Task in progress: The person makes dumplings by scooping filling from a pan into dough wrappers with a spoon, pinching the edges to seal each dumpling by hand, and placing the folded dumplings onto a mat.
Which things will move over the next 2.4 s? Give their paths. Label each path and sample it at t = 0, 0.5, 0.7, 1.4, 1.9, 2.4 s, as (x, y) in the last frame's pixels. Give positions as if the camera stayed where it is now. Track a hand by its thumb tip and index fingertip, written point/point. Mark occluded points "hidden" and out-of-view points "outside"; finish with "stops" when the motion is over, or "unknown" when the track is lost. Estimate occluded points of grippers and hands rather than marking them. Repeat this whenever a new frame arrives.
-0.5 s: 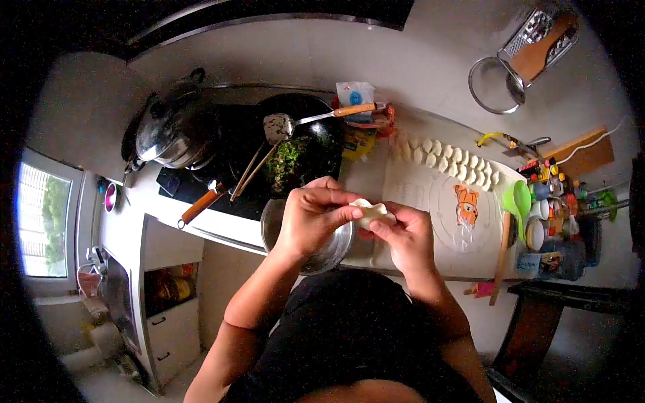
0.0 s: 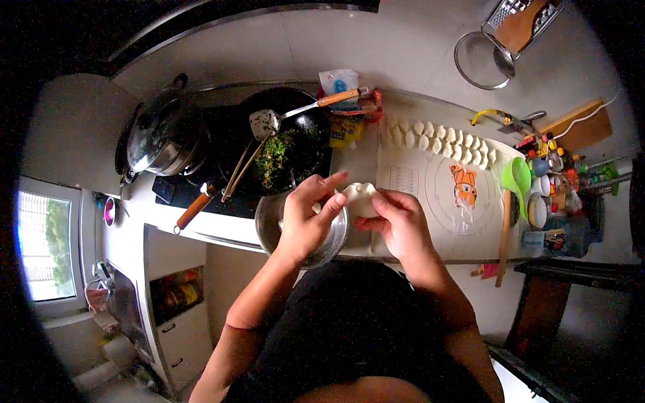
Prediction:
white dumpling: (360, 198) (345, 207) (338, 210) (321, 223) (319, 238) (381, 236)
left hand: (351, 199)/(349, 189) (335, 198)/(343, 188) (319, 195)/(348, 192) (305, 214)/(324, 217) (312, 226)/(327, 230) (372, 216)/(385, 222)
right hand: (378, 193)/(362, 191) (361, 197)/(346, 200) (352, 199)/(342, 203) (327, 204)/(316, 216) (320, 221)/(311, 230) (381, 217)/(363, 217)

